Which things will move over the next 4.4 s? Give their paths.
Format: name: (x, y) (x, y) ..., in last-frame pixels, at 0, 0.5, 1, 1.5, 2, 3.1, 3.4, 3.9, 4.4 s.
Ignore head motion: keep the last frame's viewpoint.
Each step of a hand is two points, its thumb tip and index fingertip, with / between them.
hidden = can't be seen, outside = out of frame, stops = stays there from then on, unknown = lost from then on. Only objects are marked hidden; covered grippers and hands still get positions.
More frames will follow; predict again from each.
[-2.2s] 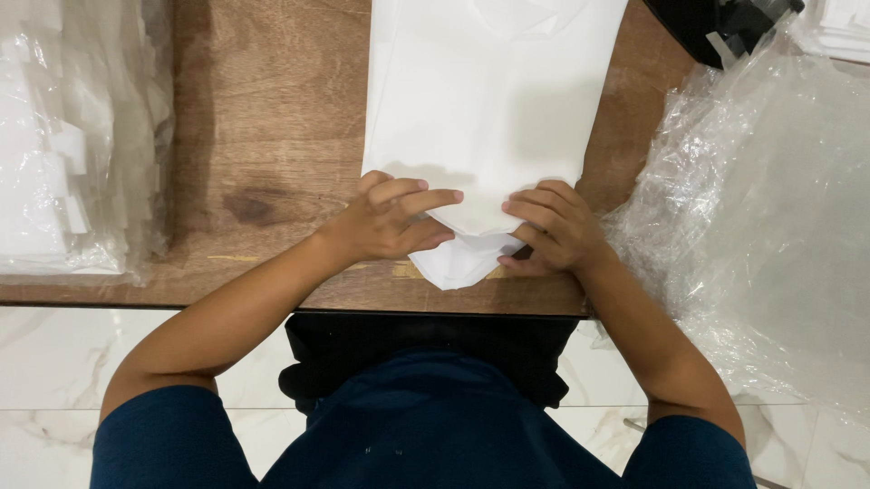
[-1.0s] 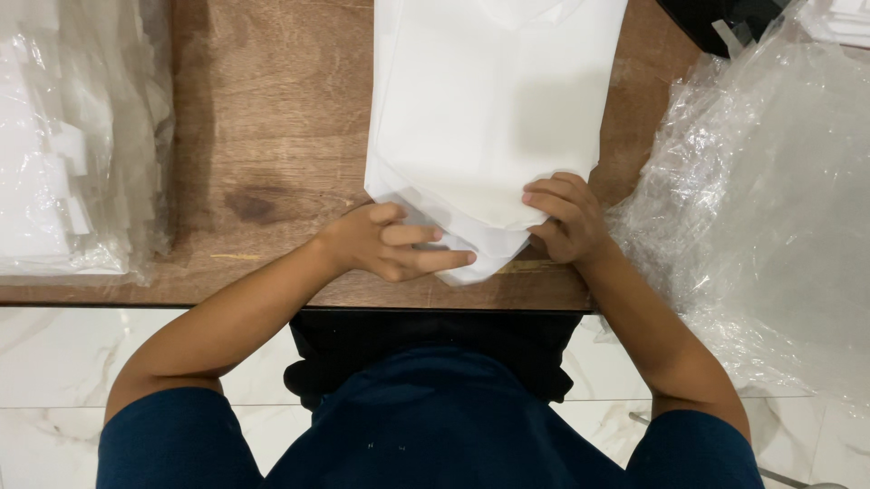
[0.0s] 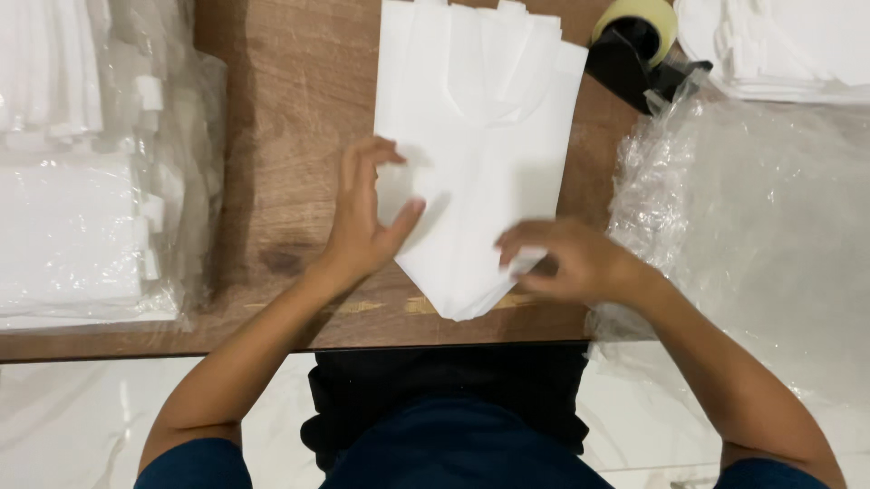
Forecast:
stack of white fabric bags: (473, 152) (469, 163) (467, 167) (465, 174) (482, 171) (463, 188) stops
white fabric bag: hidden outside outside outside outside outside (727, 147) (527, 130) (459, 184)
left hand: (420, 203)/(399, 169) (415, 40)/outside (418, 33)/outside (415, 44)/(416, 5) (428, 51)/(424, 9) outside/(686, 45) (671, 136)/(719, 84) (446, 249)/(404, 179) (453, 139)/(471, 101)
right hand: (518, 262)/(509, 248) (531, 75)/(577, 31) (534, 70)/(571, 17) (531, 71)/(564, 18) (535, 73)/(570, 18) (856, 133)/(852, 130) (688, 277)/(706, 230) (608, 200)/(662, 118) (448, 218)/(471, 155)

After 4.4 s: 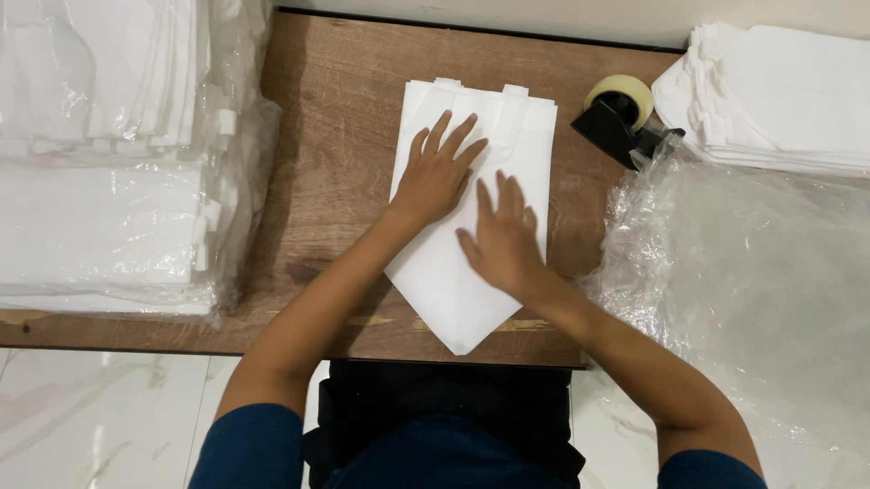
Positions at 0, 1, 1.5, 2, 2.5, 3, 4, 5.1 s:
stack of white fabric bags: (470, 211) (470, 211) (470, 211) (470, 211) (437, 201) (448, 214) (463, 200) (463, 200)
white fabric bag: (470, 215) (477, 209) (473, 218) (590, 166) (493, 195) (457, 196) (468, 194) (477, 186)
left hand: (467, 177)/(484, 147) (476, 170)/(479, 140) (469, 198)/(483, 176) (402, 221)/(379, 195) (409, 251)/(397, 227) (410, 267)/(363, 226) (479, 335)/(469, 295) (483, 347)/(469, 301)
right hand: (459, 240)/(482, 189) (444, 367)/(440, 321) (474, 333)/(471, 332) (640, 283)/(675, 267) (484, 325)/(475, 321) (499, 300)/(514, 302) (465, 279)/(444, 250) (686, 132)/(681, 107)

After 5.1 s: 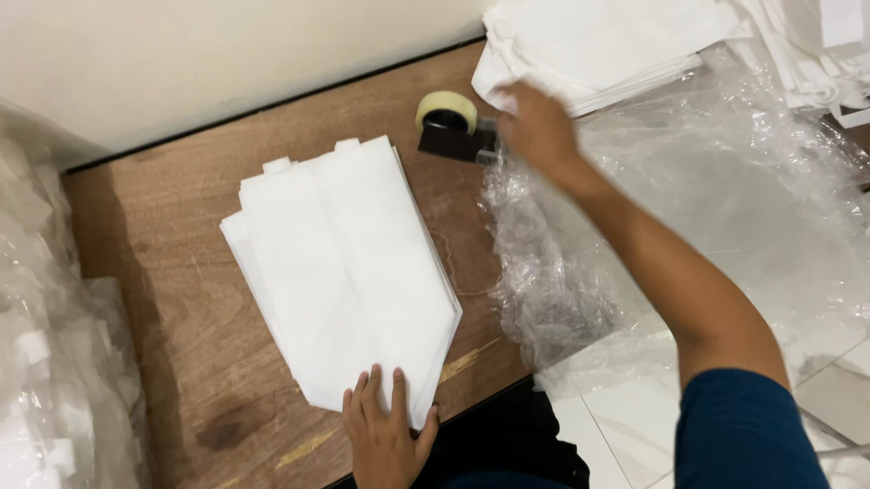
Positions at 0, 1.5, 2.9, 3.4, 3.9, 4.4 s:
white fabric bag: (612, 41) (443, 317) (385, 278) (369, 298) (370, 304) (358, 289)
white fabric bag: hidden (582, 60) (582, 60) (582, 60) (582, 60) (619, 41)
left hand: (435, 407)/(400, 372) (372, 398)/(379, 339) (422, 416)/(390, 374) (435, 383)/(407, 343) (447, 380)/(413, 336) (452, 353)/(415, 312)
right hand: (511, 122)/(496, 102) (448, 293)/(431, 241) (441, 290)/(447, 250) (367, 318)/(343, 297) (354, 242)/(341, 201) (560, 102)/(563, 50)

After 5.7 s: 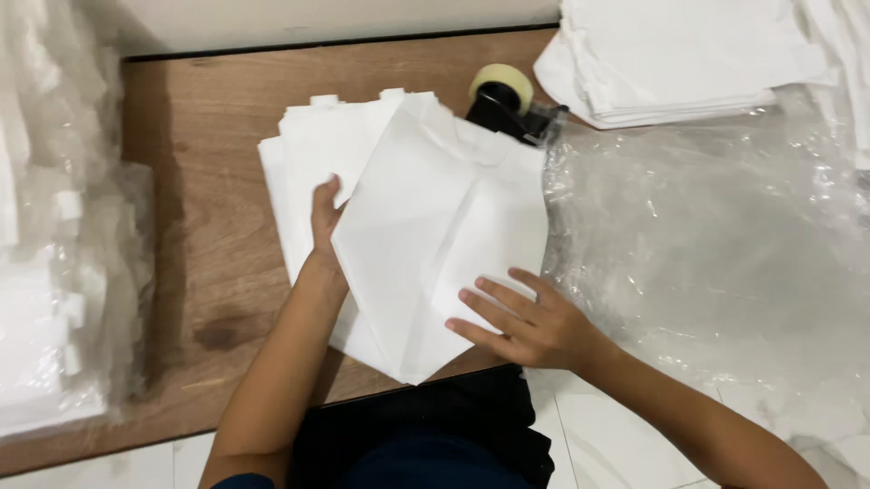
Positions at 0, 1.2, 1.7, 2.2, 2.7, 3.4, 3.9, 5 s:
white fabric bag: (442, 238) (366, 255) (368, 250) (350, 228) (350, 228) (350, 228) (350, 228) hidden
white fabric bag: (693, 48) (693, 48) (693, 48) (693, 48) (686, 41) (682, 114) (572, 46) (367, 235)
left hand: (346, 196)/(388, 187) (346, 243)/(332, 199) (385, 230)/(377, 191) (590, 112)/(604, 104) (634, 103)/(653, 76) (785, 44)/outside outside (365, 254)/(377, 222)
right hand: (476, 322)/(451, 317) (400, 264)/(394, 207) (398, 383)/(373, 349) (672, 116)/(662, 73) (669, 102)/(661, 95) (723, 86)/(729, 33) (620, 34)/outside (368, 331)/(367, 270)

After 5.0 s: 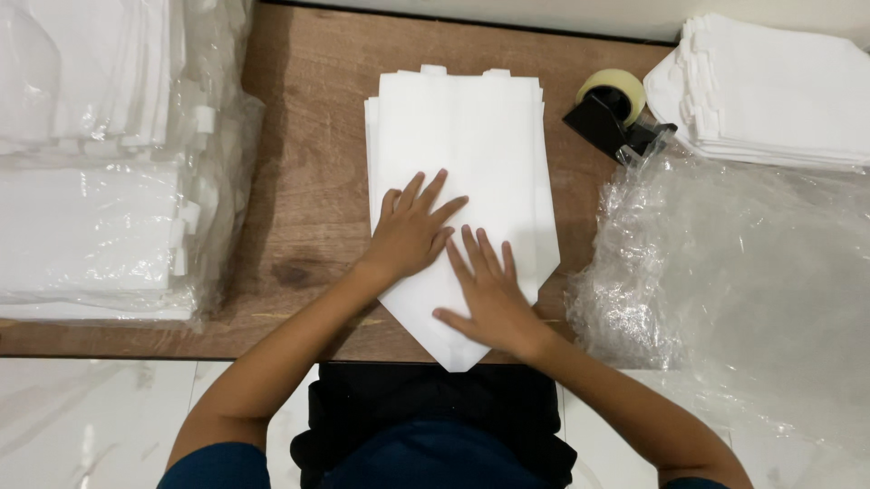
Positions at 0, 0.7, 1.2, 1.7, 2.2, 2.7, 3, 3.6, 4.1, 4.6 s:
stack of white fabric bags: (459, 206) (459, 206) (456, 187) (460, 180) (463, 157) (460, 152) (464, 154) stops
white fabric bag: (459, 211) (460, 200) (457, 184) (462, 178) (465, 156) (461, 149) (469, 147) stops
left hand: (448, 229)/(465, 201) (426, 332)/(397, 227) (417, 326)/(420, 255) (417, 294)/(430, 240) (427, 268)/(433, 228) (436, 227)/(435, 222) (449, 265)/(446, 249) (446, 245)/(452, 257) (449, 237)/(435, 241) (451, 264)/(444, 252)
right hand: (437, 303)/(446, 245) (486, 375)/(493, 280) (496, 320)/(499, 253) (510, 281)/(499, 234) (500, 271)/(502, 224) (513, 225)/(501, 214) (520, 213)/(533, 220) (519, 231)/(518, 221) (505, 236)/(520, 235) (518, 222)/(530, 225)

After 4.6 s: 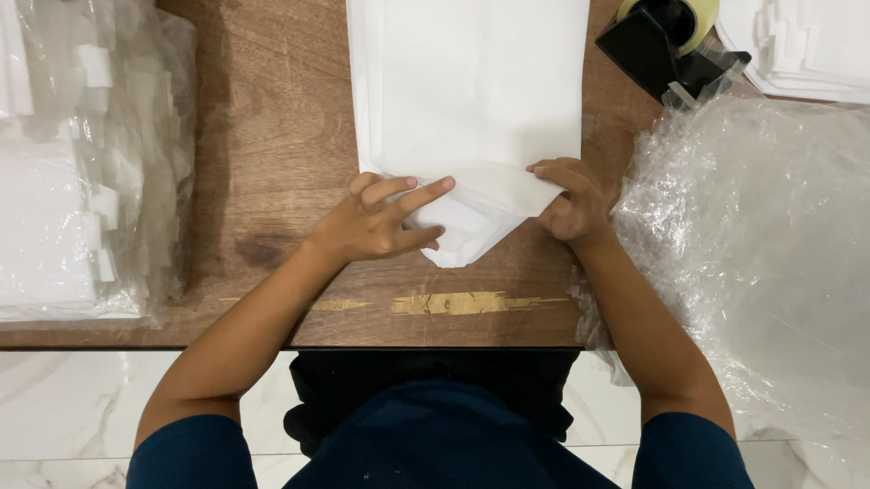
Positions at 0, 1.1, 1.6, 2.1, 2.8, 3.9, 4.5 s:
left hand: (445, 244)/(436, 231) (444, 233)/(433, 226) (445, 230)/(439, 229) (444, 231)/(422, 231) (442, 223)/(426, 217) (448, 260)/(439, 249) (451, 276)/(446, 255)
right hand: (528, 190)/(542, 195) (499, 227)/(528, 204) (514, 197)/(540, 198) (513, 198)/(536, 195) (496, 214)/(528, 197) (518, 184)/(534, 194) (510, 192)/(532, 197)

